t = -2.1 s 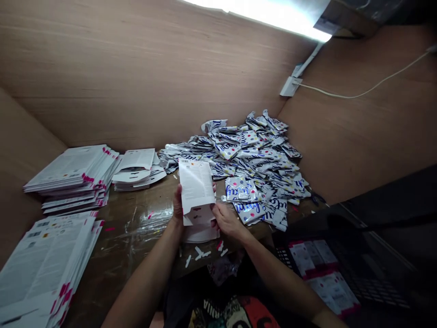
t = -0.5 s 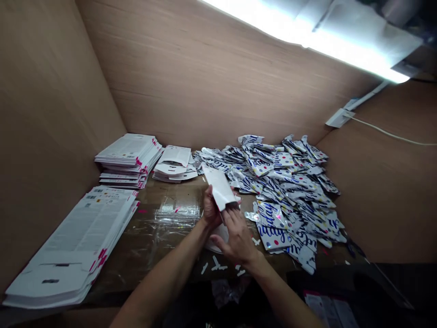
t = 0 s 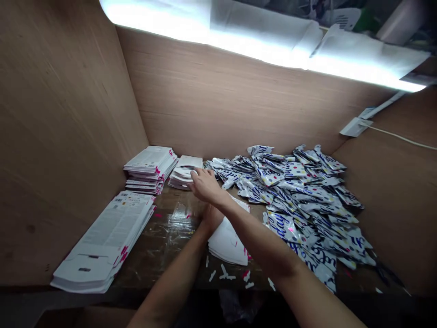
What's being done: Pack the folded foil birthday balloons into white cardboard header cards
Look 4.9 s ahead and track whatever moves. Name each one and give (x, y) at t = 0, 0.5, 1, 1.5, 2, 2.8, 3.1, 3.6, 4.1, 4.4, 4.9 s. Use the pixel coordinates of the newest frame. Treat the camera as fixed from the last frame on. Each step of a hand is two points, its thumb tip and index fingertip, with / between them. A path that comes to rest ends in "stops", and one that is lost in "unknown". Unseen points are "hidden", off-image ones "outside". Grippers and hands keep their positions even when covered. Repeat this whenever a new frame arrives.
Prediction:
white cardboard header card: (229, 235) (240, 208) (234, 202) (230, 202) (225, 197) (224, 199) (225, 198) (231, 198) (183, 163) stops
white cardboard header card: hidden hidden (232, 240) (232, 240) (232, 240) (232, 240) (232, 240) (232, 240) (232, 240) (231, 226) (234, 220)
folded foil birthday balloon: (283, 226) (283, 226) (284, 219) (271, 224) (242, 224) (227, 223) (226, 221) hidden hidden hidden hidden
right hand: (193, 181)/(193, 172) (250, 225)/(247, 216) (281, 217)/(291, 222) (274, 232)/(270, 223) (257, 240)/(246, 220) (232, 236)/(221, 218) (232, 229)/(224, 211) (224, 237)/(227, 220) (184, 179)/(186, 172) (254, 210)/(251, 210) (247, 243)/(250, 224)

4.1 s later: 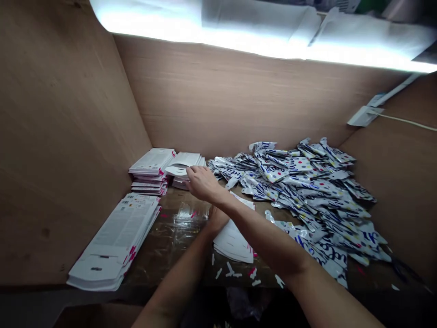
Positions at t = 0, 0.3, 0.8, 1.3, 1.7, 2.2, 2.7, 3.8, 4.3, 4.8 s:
white cardboard header card: (234, 232) (235, 223) (238, 218) (245, 208) (235, 199) (230, 199) (232, 199) (230, 196) (227, 168) (180, 160)
white cardboard header card: hidden hidden hidden hidden hidden (262, 220) (262, 220) (262, 220) (262, 220) (236, 213)
folded foil birthday balloon: (290, 232) (290, 232) (290, 232) (290, 232) (290, 232) (291, 235) (251, 227) hidden hidden hidden
left hand: (228, 197)/(224, 198) (229, 197)/(225, 199) (229, 196)/(225, 194) (235, 194)/(227, 185) (227, 186)/(246, 191) (224, 187)/(243, 191) (224, 190)/(242, 191) (225, 191)/(241, 191) (228, 192)/(240, 191) unknown
right hand: (185, 179)/(187, 172) (258, 206)/(254, 207) (252, 240)/(254, 221) (269, 218)/(262, 220) (258, 216)/(249, 219) (294, 236)/(299, 238) (254, 239)/(243, 230) (221, 226)/(226, 209) (229, 189)/(223, 186) (234, 195)/(233, 192)

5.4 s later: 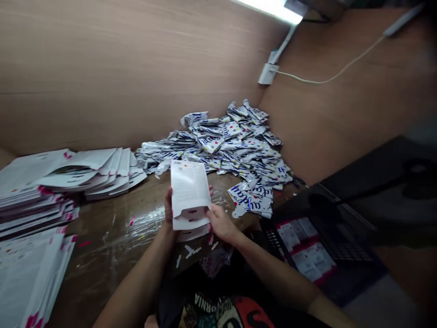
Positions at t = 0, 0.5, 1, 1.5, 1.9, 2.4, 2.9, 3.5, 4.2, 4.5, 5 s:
white cardboard header card: (190, 193) (184, 191) (187, 191) (182, 187) (179, 176) (80, 163) stops
white cardboard header card: hidden hidden hidden hidden hidden (182, 227) (188, 198) (188, 188) (183, 189) (179, 188) (175, 187)
folded foil birthday balloon: (258, 202) (256, 199) (242, 198) (188, 209) hidden hidden hidden hidden hidden hidden hidden
folded foil birthday balloon: hidden hidden hidden (237, 203) (237, 203) (237, 203) (237, 203) (235, 199) (228, 200) (210, 200) (209, 197)
left hand: (171, 185)/(199, 181) (164, 182)/(193, 175) (170, 182)/(196, 177) (168, 184)/(192, 179) (159, 185)/(183, 179) unknown
right hand: (201, 209)/(203, 217) (253, 227)/(255, 214) (256, 215)/(256, 216) (204, 212)/(192, 210) (173, 210)/(173, 201) (99, 197)/(97, 190) (206, 211)/(204, 191) (238, 202)/(247, 194) (229, 197)/(221, 198) (214, 198)/(203, 197) (216, 198)/(205, 195)

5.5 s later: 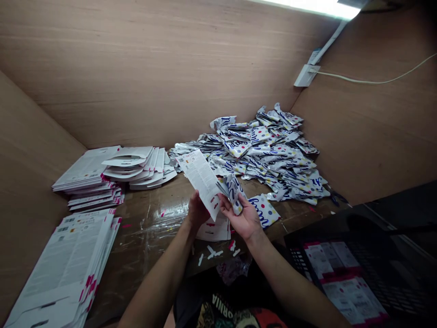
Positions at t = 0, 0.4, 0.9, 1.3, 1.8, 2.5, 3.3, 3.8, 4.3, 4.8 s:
white cardboard header card: (203, 183) (204, 187) (208, 195) (206, 195) (196, 192) (201, 191) (139, 139) (133, 165) (139, 167) (139, 167)
white cardboard header card: hidden hidden hidden hidden hidden hidden (195, 229) (195, 229) (208, 210) (221, 193)
folded foil birthday balloon: (232, 193) (219, 187) (221, 189) (223, 191) (222, 210) (205, 218) hidden hidden hidden hidden
left hand: (197, 189)/(214, 179) (202, 192)/(214, 186) (204, 192)/(215, 183) (196, 187)/(210, 180) (177, 180)/(197, 173) (185, 182)/(206, 178) unknown
right hand: (236, 195)/(228, 190) (224, 192)/(218, 188) unknown

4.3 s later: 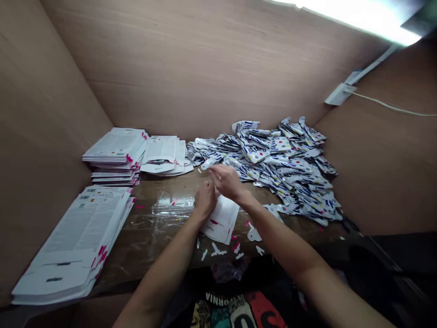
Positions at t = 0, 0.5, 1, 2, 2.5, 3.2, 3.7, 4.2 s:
white cardboard header card: (226, 207) (239, 193) (231, 189) (221, 186) (180, 141) (163, 151) stops
white cardboard header card: hidden hidden hidden hidden (218, 224) (225, 210) (229, 203) (232, 193)
folded foil birthday balloon: (270, 215) (270, 215) (266, 217) (224, 209) hidden hidden hidden hidden
right hand: (208, 174)/(205, 173) (247, 208)/(243, 198) (268, 217)/(278, 212) (229, 214)/(223, 204) (185, 163)/(182, 162) (245, 188)/(242, 191) (238, 223)/(242, 205) (245, 208)/(244, 198)

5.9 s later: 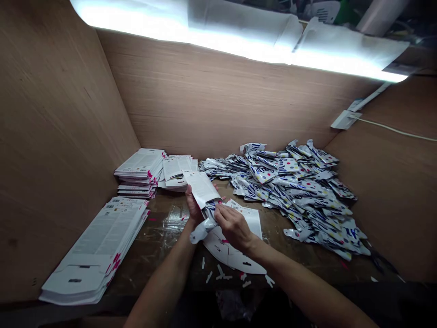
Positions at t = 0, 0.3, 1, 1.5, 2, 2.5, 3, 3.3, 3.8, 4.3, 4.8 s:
white cardboard header card: (202, 190) (195, 182) (178, 167) (175, 165) stops
white cardboard header card: (249, 228) (249, 228) (249, 228) (236, 221) (248, 218) (235, 206) (228, 205) (224, 201) (214, 200) (211, 198) (237, 203)
bunch of folded foil balloons: hidden hidden hidden hidden hidden hidden hidden hidden (233, 165) (230, 177) (274, 224)
right hand: (218, 215)/(209, 213) (213, 223)/(204, 210) (172, 179)/(173, 177) (245, 213)/(250, 213) (257, 223)/(257, 217) (240, 220)/(238, 211) (234, 222)/(233, 205) (236, 212)/(230, 208) (230, 169)/(226, 156) (237, 178)/(227, 171) (280, 223)/(272, 213)

